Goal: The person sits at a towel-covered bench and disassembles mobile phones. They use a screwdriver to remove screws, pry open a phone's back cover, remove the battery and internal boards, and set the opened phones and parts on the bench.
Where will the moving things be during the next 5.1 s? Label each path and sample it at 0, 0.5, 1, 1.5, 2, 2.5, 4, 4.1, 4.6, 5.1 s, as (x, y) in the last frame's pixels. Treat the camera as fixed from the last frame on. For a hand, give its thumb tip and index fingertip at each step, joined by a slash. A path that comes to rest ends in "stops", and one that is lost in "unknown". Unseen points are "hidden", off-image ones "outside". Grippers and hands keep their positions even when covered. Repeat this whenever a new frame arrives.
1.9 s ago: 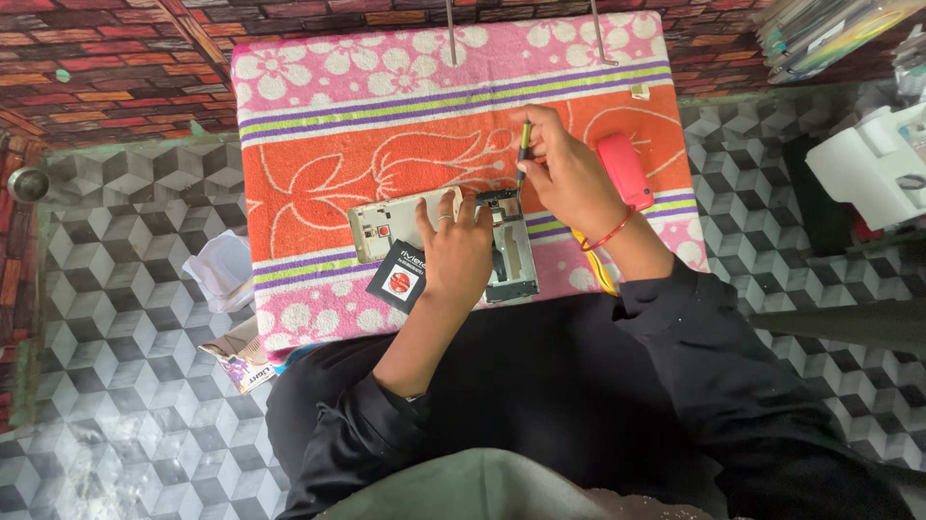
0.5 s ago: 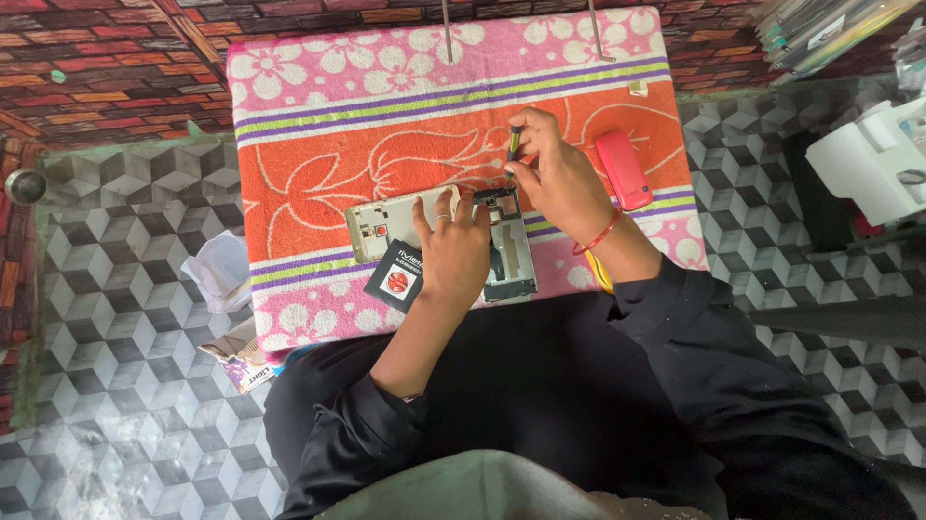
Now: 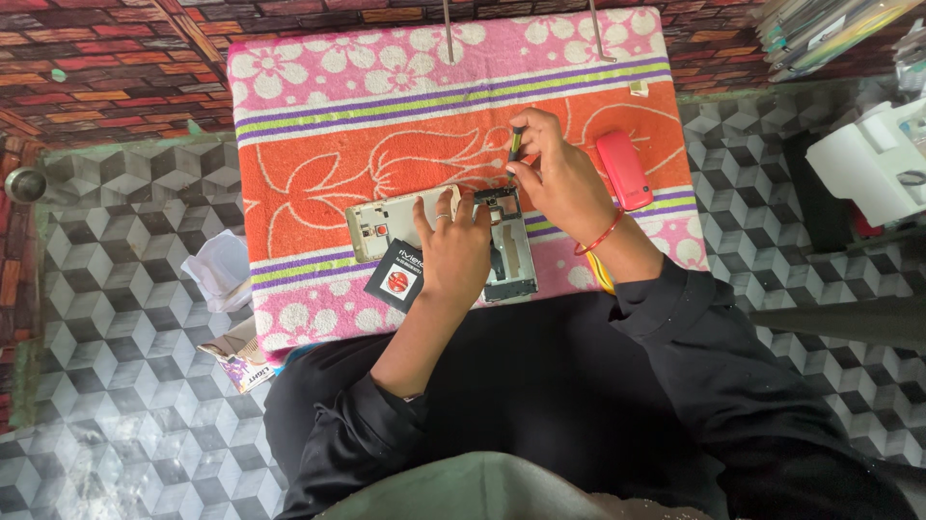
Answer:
black and yellow screwdriver: (515, 149) (515, 148) (515, 148) (513, 148) (507, 151) (492, 149) (507, 106) (508, 114) (506, 112) (505, 120)
left hand: (471, 235)/(479, 208) (471, 234)/(479, 207) (471, 234)/(479, 206) (470, 235)/(478, 207) (469, 233)/(475, 206) (461, 226)/(468, 200) (461, 201)/(468, 175) stops
right hand: (511, 166)/(521, 119) (509, 167)/(520, 120) (509, 168)/(518, 121) (507, 168)/(517, 121) (499, 170)/(515, 129) (482, 166)/(497, 130) (502, 132)/(517, 80) (505, 132)/(517, 81) (501, 135)/(520, 79) (486, 138)/(514, 90)

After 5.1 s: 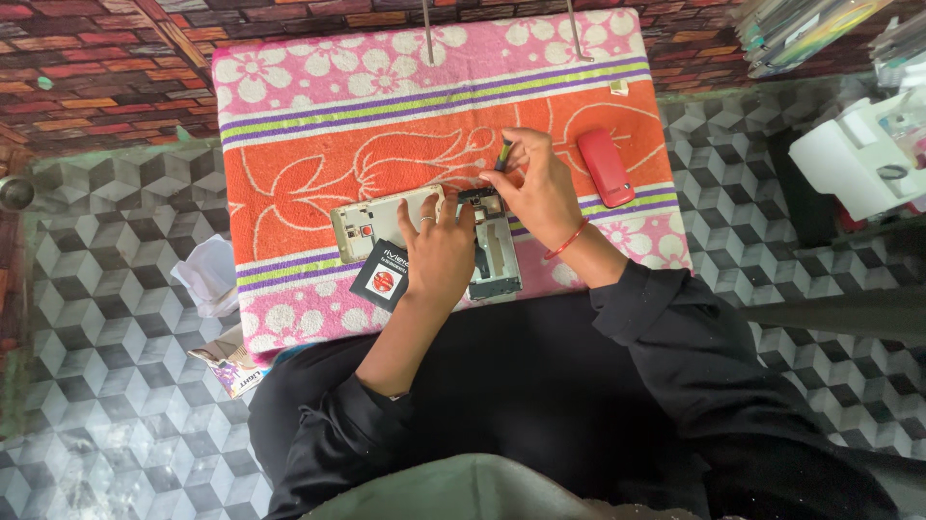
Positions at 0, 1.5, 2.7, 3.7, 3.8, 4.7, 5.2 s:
black and yellow screwdriver: (502, 157) (494, 157) (498, 155) (522, 182) (524, 179) (506, 166) (496, 171)
left hand: (460, 231)/(464, 209) (480, 277)/(459, 220) (497, 342)/(484, 345) (466, 223)/(452, 223) (468, 218)/(454, 219) (504, 354)/(490, 358) (515, 420)/(511, 391)
right hand: (484, 174)/(511, 131) (493, 172)/(499, 134) (491, 163)/(503, 131) (527, 194)/(552, 158) (527, 194)/(551, 155) (508, 181)/(531, 144) (497, 170)/(503, 166)

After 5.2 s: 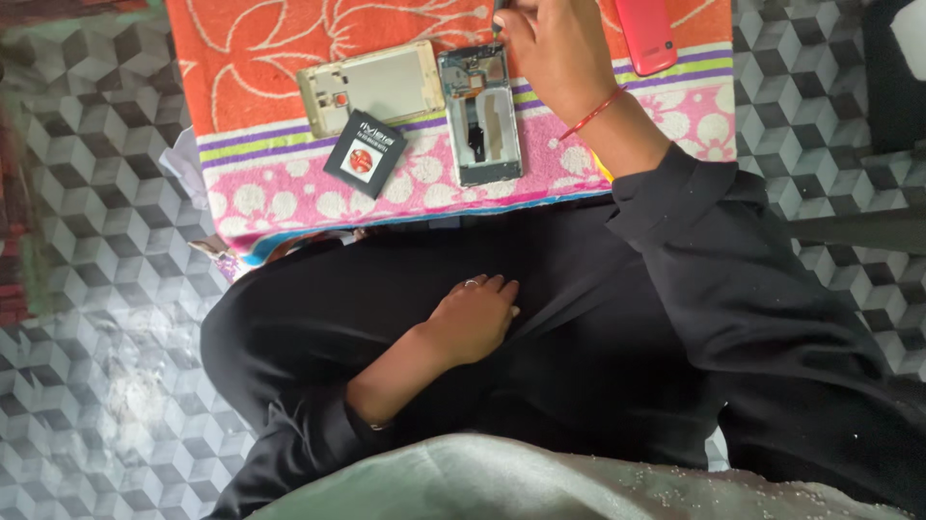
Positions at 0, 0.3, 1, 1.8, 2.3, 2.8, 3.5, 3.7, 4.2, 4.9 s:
black and yellow screwdriver: (499, 14) (499, 21) outside outside outside outside outside outside outside (517, 3)
left hand: (509, 317)/(509, 289) (520, 312)/(529, 270) (504, 195)/(509, 135) (503, 204)/(505, 141) (502, 203)/(504, 142) (494, 198)/(501, 140) (494, 188)/(498, 141) (501, 190)/(500, 143) (515, 188)/(506, 146) (512, 188)/(508, 144)
right hand: (501, 13)/(509, 7) (500, 10)/(513, 3) (505, 9)/outside (513, 9)/outside (514, 15)/outside (512, 12)/outside outside (552, 10)/outside (516, 13)/outside (512, 16)/outside

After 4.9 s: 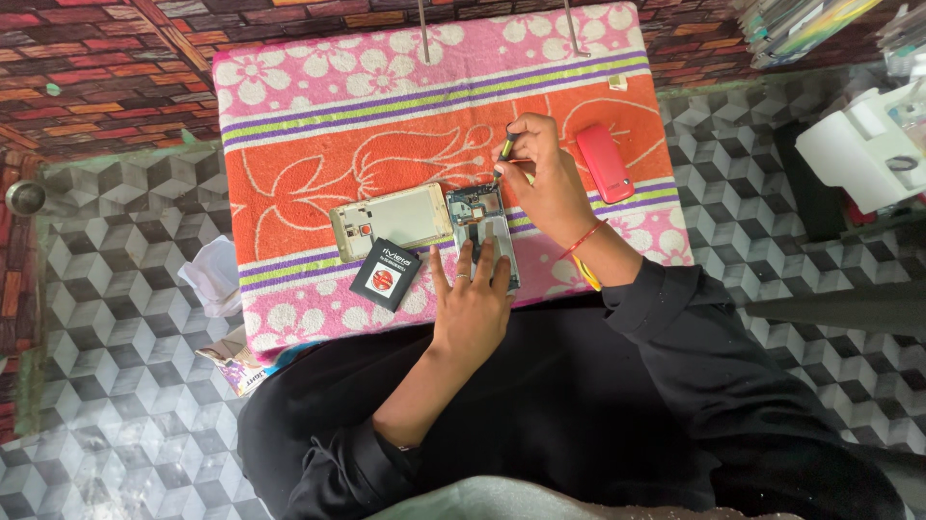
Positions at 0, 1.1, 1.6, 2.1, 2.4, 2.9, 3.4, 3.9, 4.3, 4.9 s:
black and yellow screwdriver: (503, 156) (491, 152) (493, 152) (488, 153) (493, 154) (492, 159) (488, 156) (484, 165) (487, 159) (494, 161)
left hand: (508, 295)/(502, 258) (509, 293)/(501, 258) (502, 286)/(495, 254) (500, 258)/(491, 231) (503, 252)/(492, 227) (504, 254)/(492, 231) stops
right hand: (500, 165)/(517, 128) (486, 169)/(496, 133) (485, 168)/(496, 132) (486, 168)/(495, 132) (481, 172)/(495, 133) (479, 176)/(498, 137) (476, 174)/(495, 132) (475, 181)/(489, 139) (489, 173)/(494, 135) (488, 174)/(505, 138)

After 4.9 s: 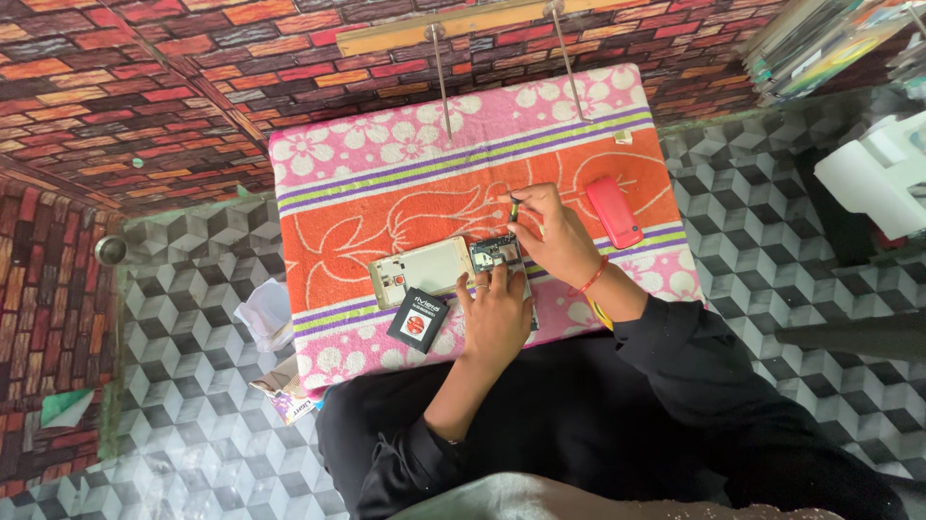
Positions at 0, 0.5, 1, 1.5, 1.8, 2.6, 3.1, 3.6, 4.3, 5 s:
black and yellow screwdriver: (514, 214) (521, 209) (511, 210) (521, 229) (522, 238) (508, 257) (524, 239) (568, 286) (567, 312) (567, 312)
yellow toothbrush: (599, 311) (599, 311) (599, 311) (599, 311) (599, 311) (599, 311) (599, 311) (599, 311) (582, 281) (544, 274)
left hand: (529, 300)/(517, 278) (527, 301)/(517, 275) (526, 301)/(516, 272) (542, 334)/(518, 291) (541, 330)/(519, 290) (537, 324)/(520, 291) (537, 324)/(520, 291) (538, 321)/(521, 287) (537, 323)/(521, 289) (509, 341)/(517, 304)
right hand: (509, 225)/(523, 194) (504, 223)/(523, 189) (499, 219)/(506, 190) (506, 218)/(506, 186) (496, 216)/(500, 184) (490, 218)/(489, 192) (505, 207)/(513, 173) (541, 243)/(538, 201) (580, 265)/(592, 254) (542, 262)/(547, 251)

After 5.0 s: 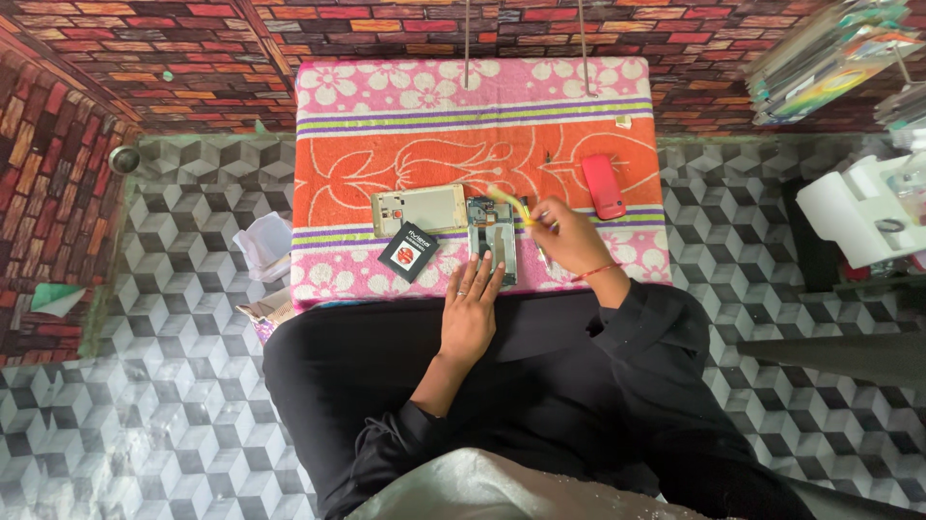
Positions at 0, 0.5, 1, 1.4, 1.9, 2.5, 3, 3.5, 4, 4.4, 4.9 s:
yellow toothbrush: (527, 217) (511, 226) (529, 222) (522, 224) (518, 227) (541, 279) (565, 248) (568, 245) (567, 244) (561, 247) (554, 245)
black phone battery: (408, 251) (408, 251) (408, 251) (408, 251) (408, 251) (408, 251) (411, 253) (450, 274) (484, 252) (491, 255) (493, 253)
gold phone back cover: (420, 209) (420, 209) (420, 209) (420, 209) (420, 209) (420, 209) (414, 213) (407, 228) stops
left hand: (487, 298)/(500, 264) (487, 298)/(500, 266) (486, 303)/(499, 268) (486, 301)/(499, 267) (487, 303)/(499, 267) (488, 299)/(468, 263) (419, 276)/(383, 232) (450, 278)/(429, 243) (479, 260)/(462, 229) (489, 265)/(477, 230) (520, 287)/(478, 231)
right hand: (530, 230)/(536, 220) (529, 225)/(525, 216) (541, 232)/(531, 223) (537, 235)/(526, 224) (531, 238)/(522, 229) (550, 295)/(542, 283) (574, 272)/(566, 250) (570, 267)/(564, 247) (565, 266)/(558, 246) (558, 267)/(551, 247) (556, 267)/(551, 245)

